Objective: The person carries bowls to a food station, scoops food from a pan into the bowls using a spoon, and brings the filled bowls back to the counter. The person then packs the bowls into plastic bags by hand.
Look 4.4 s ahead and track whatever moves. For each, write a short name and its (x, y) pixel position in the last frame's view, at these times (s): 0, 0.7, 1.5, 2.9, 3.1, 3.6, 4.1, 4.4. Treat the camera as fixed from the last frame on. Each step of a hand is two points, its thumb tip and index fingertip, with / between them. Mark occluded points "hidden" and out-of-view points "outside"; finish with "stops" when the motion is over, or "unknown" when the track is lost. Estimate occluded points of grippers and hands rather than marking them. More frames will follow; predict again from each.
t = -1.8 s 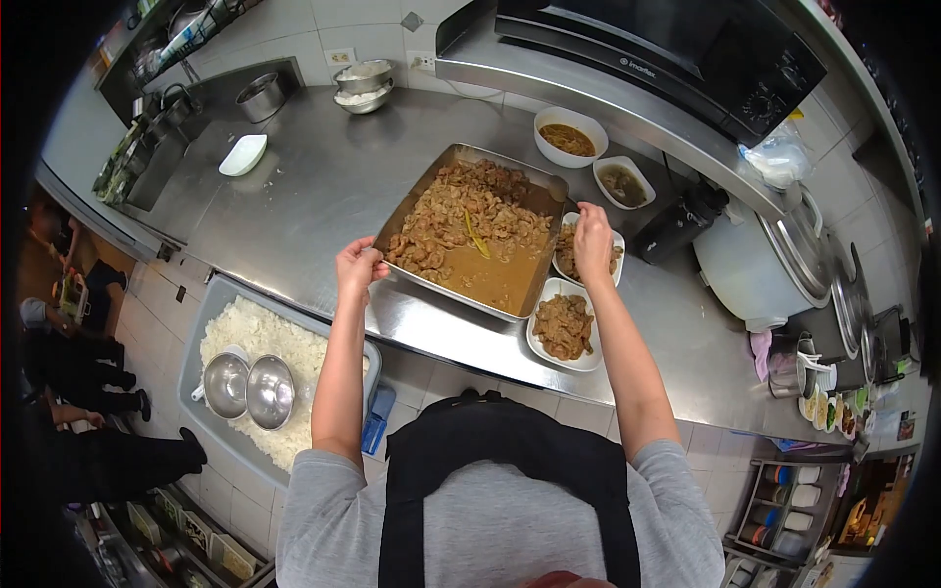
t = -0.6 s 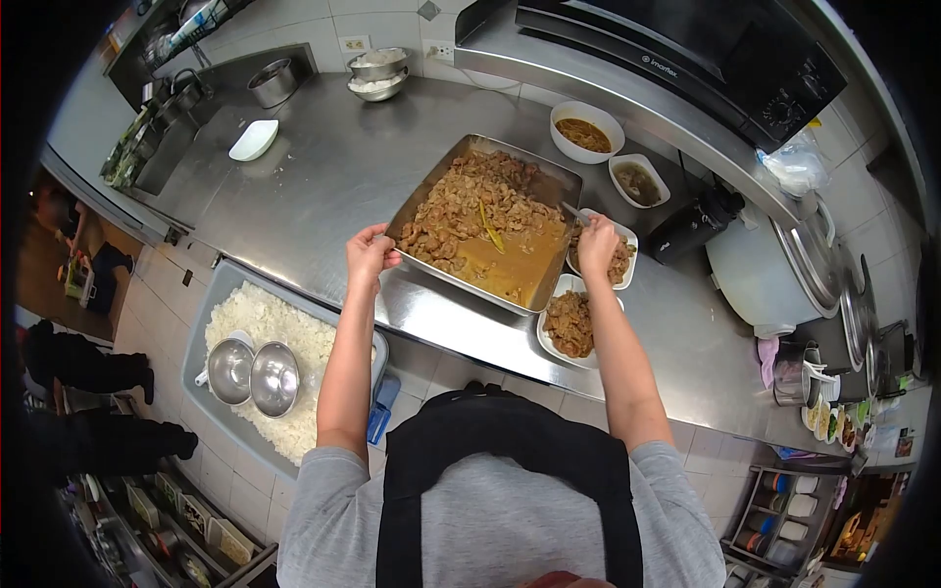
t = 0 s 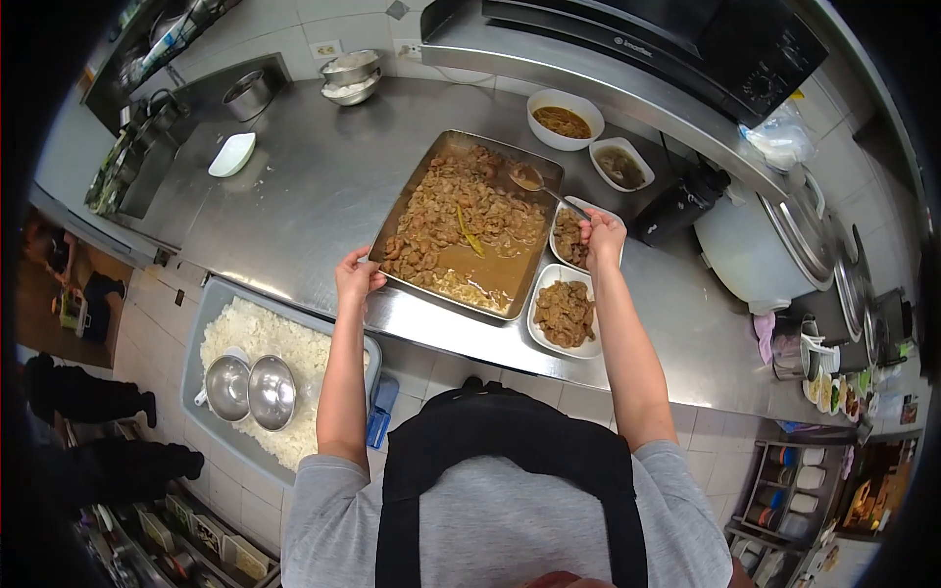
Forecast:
metal serving spoon: (547, 190) (632, 228) (475, 243) (391, 259) (391, 259) (391, 259) hidden hidden
square white bowl of meat stew: (579, 235) (579, 235) (579, 235) (588, 240) (619, 270) (744, 418) (790, 493) (804, 502)
square white bowl of meat stew: (566, 312) (566, 312) (566, 312) (590, 316) (596, 342) (704, 399) (804, 459) (825, 466)
left hand: (375, 262)/(372, 249) (353, 268)/(342, 255) (358, 317)/(350, 303) (538, 336)/(542, 356) (533, 352)/(537, 371) (648, 388)/(644, 401) (775, 439)/(767, 450) (803, 449)/(796, 457)
right hand: (596, 213)/(587, 210) (679, 276)/(674, 255) (497, 284)/(485, 263) (611, 270)/(606, 263) (640, 298)/(633, 292) (741, 444)/(737, 433) (775, 515)/(774, 507) (789, 520)/(787, 515)

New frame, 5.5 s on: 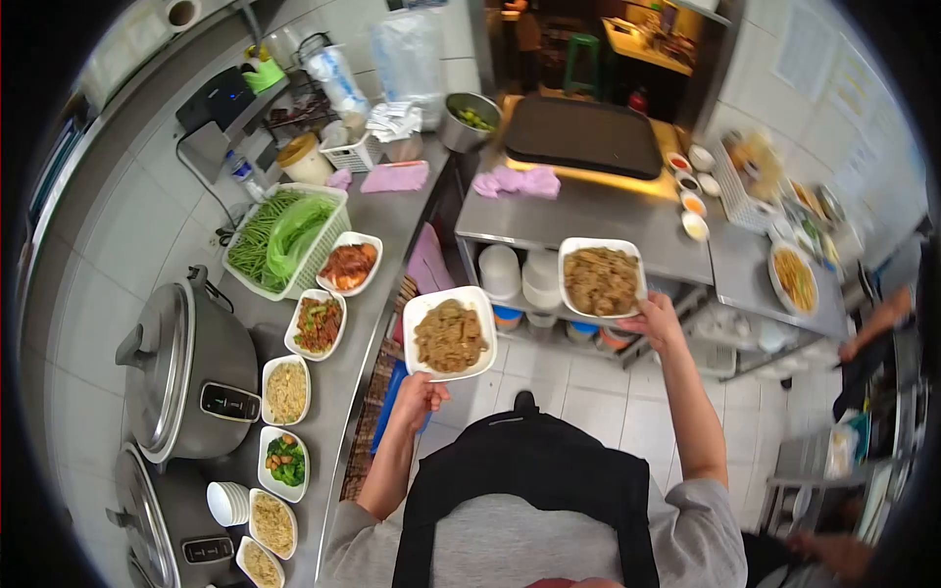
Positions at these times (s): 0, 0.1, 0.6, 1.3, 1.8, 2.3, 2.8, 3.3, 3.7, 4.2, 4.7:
square white bowl of meat stew: (601, 278) (611, 248) (619, 153) (616, 142) (625, 140) stops
square white bowl of meat stew: (450, 334) (467, 294) (561, 182) (610, 177) (579, 176) (417, 193) (391, 196) stops
clear plastic bag: hidden hidden hidden hidden hidden hidden hidden (394, 36) (517, 10) (543, 55) (579, 130)
crumpled pink cloth: (516, 182) (516, 182) (516, 182) (516, 182) (516, 182) (509, 180) (561, 190) stops
left hand: (427, 373)/(443, 384) (444, 334)/(458, 348) (535, 215)/(549, 227) (589, 202)/(597, 215) (558, 206)/(568, 219) (416, 223)/(429, 225) (397, 216)/(411, 218) (401, 223)/(415, 227) (399, 202)/(407, 203) (388, 180)/(396, 184) (358, 99)/(359, 101)
right hand: (639, 302)/(627, 298) (648, 263)/(636, 262) (651, 154)/(646, 156) (640, 141)/(634, 144) (619, 162)/(613, 163) (545, 179)/(539, 177) (466, 88)/(467, 81) outside (561, 12)/(570, 15) (570, 43)/(577, 42) (450, 2)/outside

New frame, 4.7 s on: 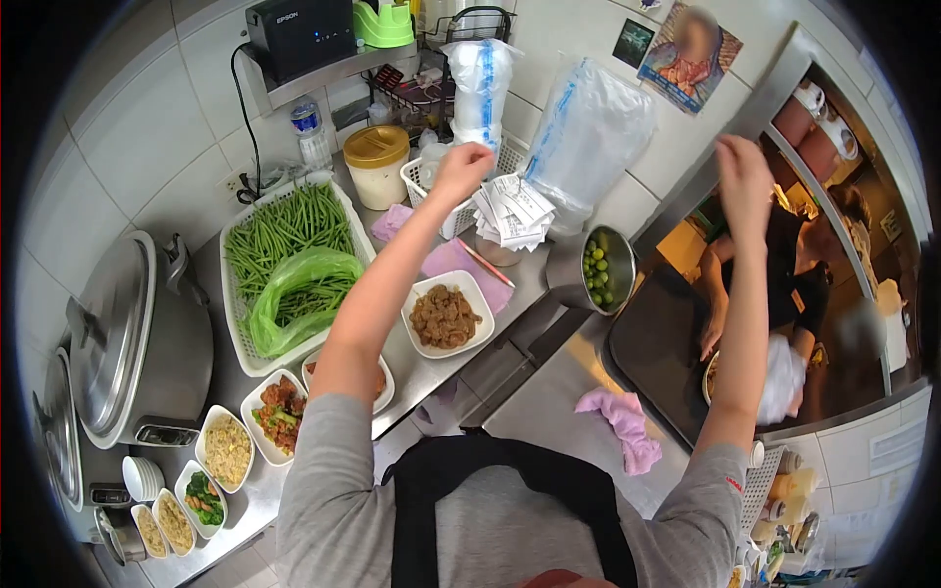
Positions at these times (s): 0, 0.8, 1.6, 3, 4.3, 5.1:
square white bowl of meat stew: (445, 315) (445, 315) (445, 315) (571, 430) (566, 474) (590, 422)
clear plastic bag: hidden (591, 122) (636, 40) (504, 346) (582, 430) (574, 398)
left hand: (491, 157)/(490, 158) (535, 171)/(529, 156) (564, 80)/(540, 35) (569, 304)/(580, 287) (534, 474)/(560, 451) (556, 430)/(550, 420)
right hand: (725, 149)/(729, 142) (611, 65)/(617, 66) outside (611, 444)/(606, 413) (582, 496)/(591, 473) (610, 442)/(615, 439)

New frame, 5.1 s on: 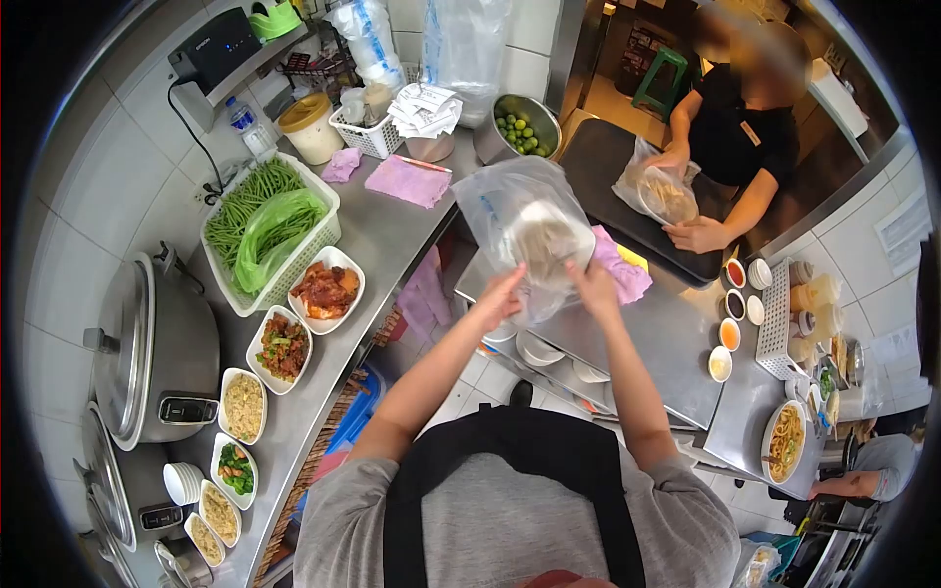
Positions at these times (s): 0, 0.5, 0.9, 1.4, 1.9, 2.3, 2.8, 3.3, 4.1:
square white bowl of meat stew: (545, 244) (537, 234) (538, 242) (543, 242) (550, 255) (551, 251) (492, 246) (418, 252) (211, 184)
clear plastic bag: (526, 232) (540, 237) (536, 243) (548, 253) (546, 258) (549, 256) (491, 249) (421, 253) (212, 181)
left hand: (518, 263)/(519, 269) (554, 283)/(555, 282) (534, 290)/(527, 279) (510, 224)/(502, 226) (502, 246)/(494, 249) (527, 270)/(517, 255) (465, 281)/(457, 249) (372, 273)/(399, 247) (188, 284)/(204, 271)
right hand: (577, 262)/(587, 265) (572, 302)/(574, 293) (553, 291)/(560, 277) (576, 264)/(605, 229) (567, 293)/(601, 246) (584, 275)/(585, 259) (548, 278)/(539, 264) (428, 200)/(421, 222) (228, 159)/(222, 165)

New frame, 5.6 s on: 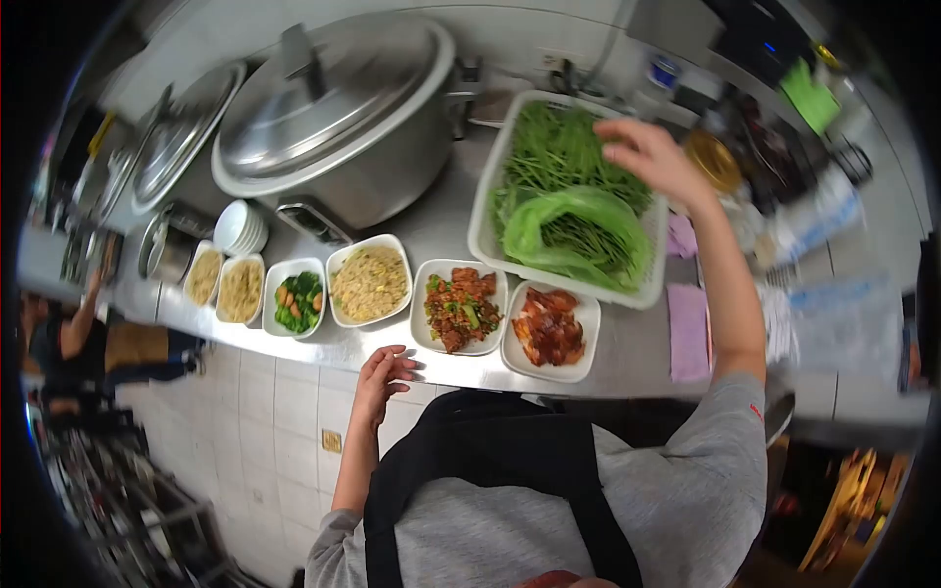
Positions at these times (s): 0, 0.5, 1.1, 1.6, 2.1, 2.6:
crumpled pink cloth: (663, 549) (663, 549) (617, 549) (623, 525) (669, 349) (669, 349)
left hand: (390, 352)/(403, 349) (425, 361)/(443, 387) (562, 502)/(566, 494) (617, 537)/(631, 529) (653, 451)/(647, 417) (501, 461)/(528, 489)
right hand: (607, 153)/(599, 132) (585, 368)/(589, 355) (621, 558)/(628, 549) (599, 572)/(634, 567) (607, 552)/(643, 543) (510, 494)/(517, 481)

